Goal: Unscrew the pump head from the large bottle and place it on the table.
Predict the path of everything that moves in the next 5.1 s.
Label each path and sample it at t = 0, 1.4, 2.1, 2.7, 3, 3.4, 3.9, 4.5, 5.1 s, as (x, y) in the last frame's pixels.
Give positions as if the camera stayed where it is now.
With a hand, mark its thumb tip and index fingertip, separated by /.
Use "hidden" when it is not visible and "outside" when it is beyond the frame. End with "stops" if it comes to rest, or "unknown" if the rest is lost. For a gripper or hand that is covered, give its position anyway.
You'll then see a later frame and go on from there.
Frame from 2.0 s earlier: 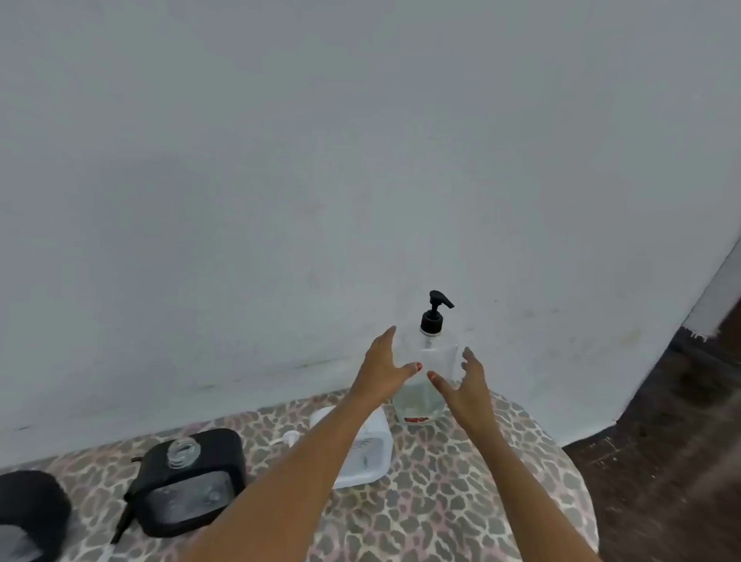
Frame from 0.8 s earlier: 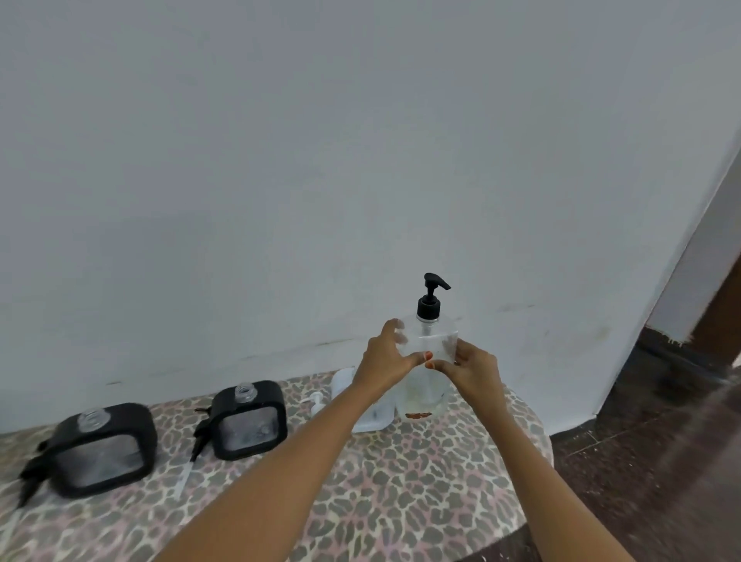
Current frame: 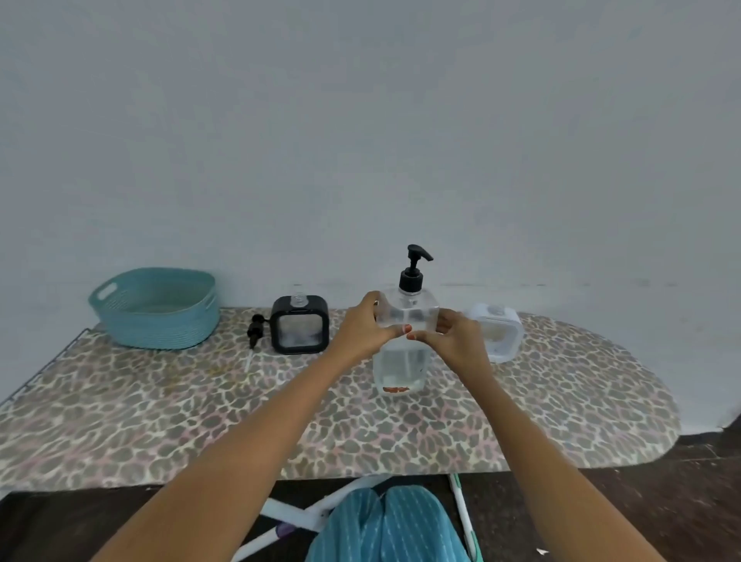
large clear plastic bottle: (404, 342) (377, 363) stops
black pump head with long tube: (411, 279) (384, 300) (382, 299) (382, 297) (383, 296) (383, 296) (383, 292) (383, 291) (384, 271)
left hand: (411, 324)/(390, 303) (390, 341)/(373, 303) (388, 343)/(371, 304) (389, 344)/(375, 303) (389, 345)/(374, 304) (389, 344)/(378, 307) (387, 343)/(376, 307) (388, 344)/(371, 303) (389, 345)/(377, 307)
right hand: (409, 334)/(423, 319) (369, 311)/(381, 302) (370, 312)/(387, 287) (378, 314)/(374, 297) (367, 311)/(387, 295) (365, 310)/(385, 293) (356, 305)/(382, 289) (371, 306)/(386, 292) (378, 284)/(388, 275)

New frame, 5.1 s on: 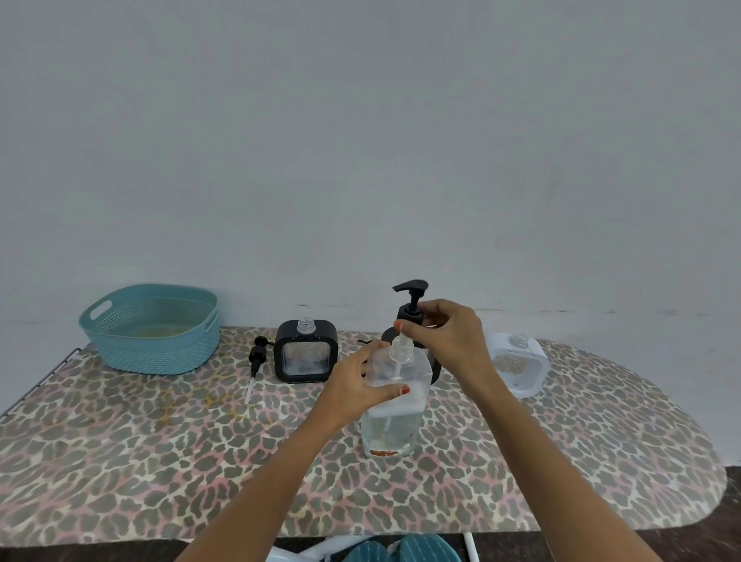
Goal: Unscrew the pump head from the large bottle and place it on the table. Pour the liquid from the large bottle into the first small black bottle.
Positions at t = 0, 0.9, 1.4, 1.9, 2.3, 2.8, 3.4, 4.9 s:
black pump head with long tube: (410, 313) (493, 242) (587, 262) (567, 441) (558, 457) (547, 454) stops
left hand: (408, 386)/(393, 342) (408, 386)/(392, 340) (408, 388)/(390, 340) (406, 389)/(394, 341) (403, 389)/(386, 340) (403, 390)/(389, 340) (417, 393)/(398, 347) (306, 353)/(290, 325)
right hand: (398, 319)/(409, 309) (489, 228)/(499, 222) (597, 239)/(596, 243) (585, 426)/(588, 448) (570, 438)/(588, 466) (574, 422)/(578, 461) (400, 413)/(404, 356) (389, 423)/(390, 381)

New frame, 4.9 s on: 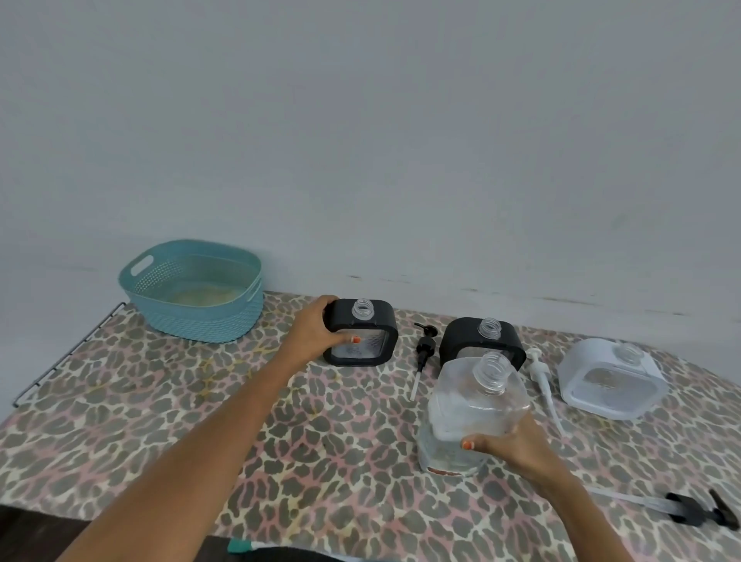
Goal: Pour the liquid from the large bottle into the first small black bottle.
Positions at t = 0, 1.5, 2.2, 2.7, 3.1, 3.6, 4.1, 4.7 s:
large clear plastic bottle: (469, 415) (596, 368) (581, 364) (572, 364) (561, 359) (564, 355) (569, 349) (578, 344)
small black square bottle: (360, 334) (461, 446) (464, 447) (464, 461) (457, 458) (453, 453) stops
left hand: (358, 338)/(341, 302) (461, 433)/(448, 366) (450, 426)/(455, 373) (464, 448)/(461, 379) (458, 446)/(453, 379) (457, 443)/(445, 373) (446, 430)/(444, 374) (450, 436)/(443, 372)
right hand: (467, 459)/(464, 395) (561, 392)/(595, 330) (557, 384)/(573, 328) (549, 379)/(566, 329) (543, 376)/(558, 324) (544, 372)/(555, 322) (551, 368)/(554, 320) (559, 365)/(560, 314)

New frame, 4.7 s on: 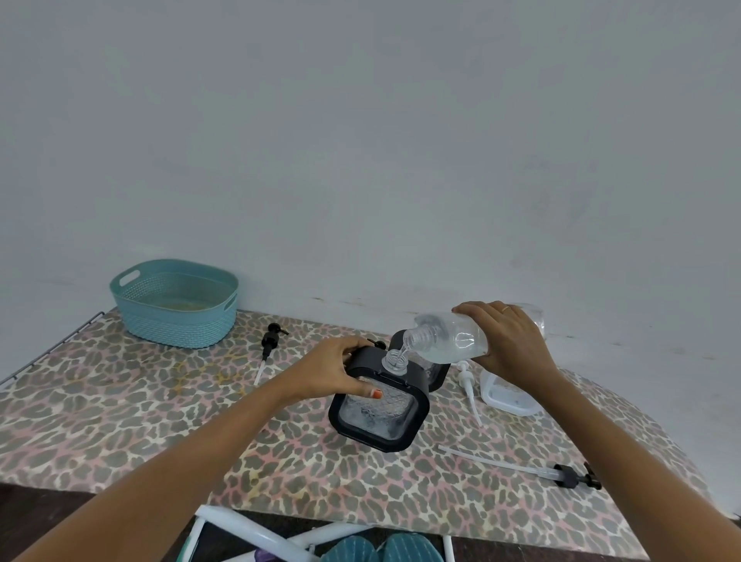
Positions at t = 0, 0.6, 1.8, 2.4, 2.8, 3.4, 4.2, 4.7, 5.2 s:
large clear plastic bottle: (472, 333) (474, 332) (477, 330) (480, 330) (480, 330) (482, 330) (483, 331) (479, 338) (466, 353)
right hand: (463, 351)/(458, 310) (465, 350)/(460, 309) (468, 347)/(463, 307) (471, 347)/(465, 307) (473, 347)/(466, 308) (477, 345)/(467, 307) (476, 348)/(467, 308) (470, 353)/(466, 315) (450, 365)/(456, 327)

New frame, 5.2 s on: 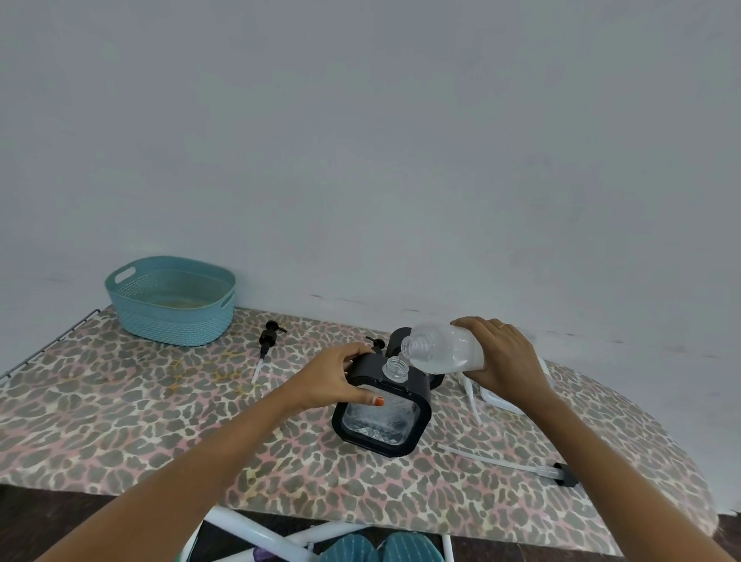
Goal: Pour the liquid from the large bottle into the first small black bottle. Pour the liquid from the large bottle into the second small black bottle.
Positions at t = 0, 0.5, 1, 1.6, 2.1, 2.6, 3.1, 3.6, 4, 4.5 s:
large clear plastic bottle: (465, 351) (447, 350) (435, 352) (438, 352) (461, 362) (511, 378) (527, 385) (520, 384) (499, 373) (450, 360)
small black square bottle: (382, 406) (351, 379) (319, 339) stops
small black square bottle: (417, 359) (417, 359) (417, 359) (417, 359) (417, 359) (417, 359) (420, 358) (421, 348) (393, 371) (362, 407)
left hand: (386, 402)/(384, 364) (351, 379)/(346, 342) (314, 344)/(310, 313) (311, 346)/(306, 315) (339, 321)/(329, 273) (404, 350)/(399, 311) (414, 364)/(406, 332) (416, 350)/(408, 324) (387, 373)/(385, 337) (351, 408)/(355, 365)
right hand: (450, 364)/(455, 325) (431, 371)/(456, 327) (420, 372)/(443, 333) (420, 373)/(447, 334) (440, 383)/(470, 342) (484, 395)/(520, 355) (515, 401)/(534, 368) (506, 401)/(533, 366) (480, 397)/(510, 352) (429, 379)/(450, 339)

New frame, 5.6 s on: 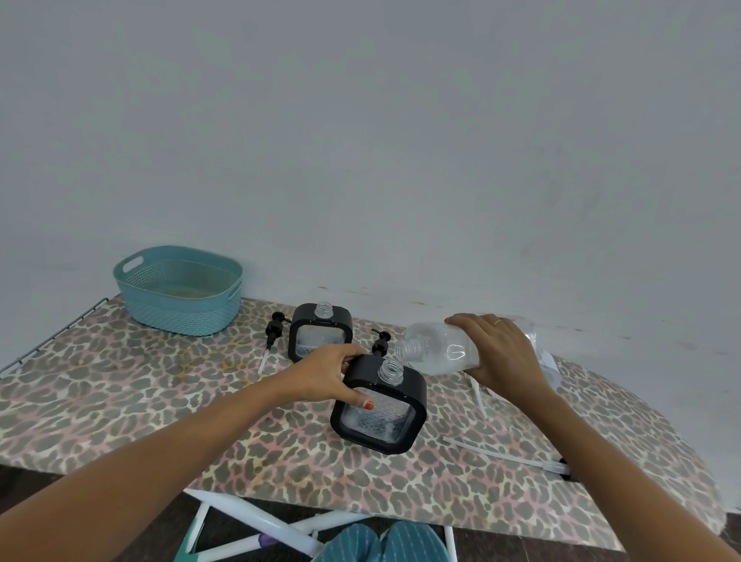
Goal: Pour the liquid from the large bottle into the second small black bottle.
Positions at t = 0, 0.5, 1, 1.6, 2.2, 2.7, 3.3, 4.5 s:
large clear plastic bottle: (463, 346) (465, 345) (466, 343) (469, 341) (476, 339) (476, 338) (477, 338) (485, 336)
right hand: (450, 363)/(452, 320) (453, 364)/(453, 319) (455, 365)/(453, 318) (460, 362)/(454, 317) (465, 361)/(459, 315) (467, 355)/(461, 315) (467, 360)/(461, 314) (481, 359)/(468, 317)

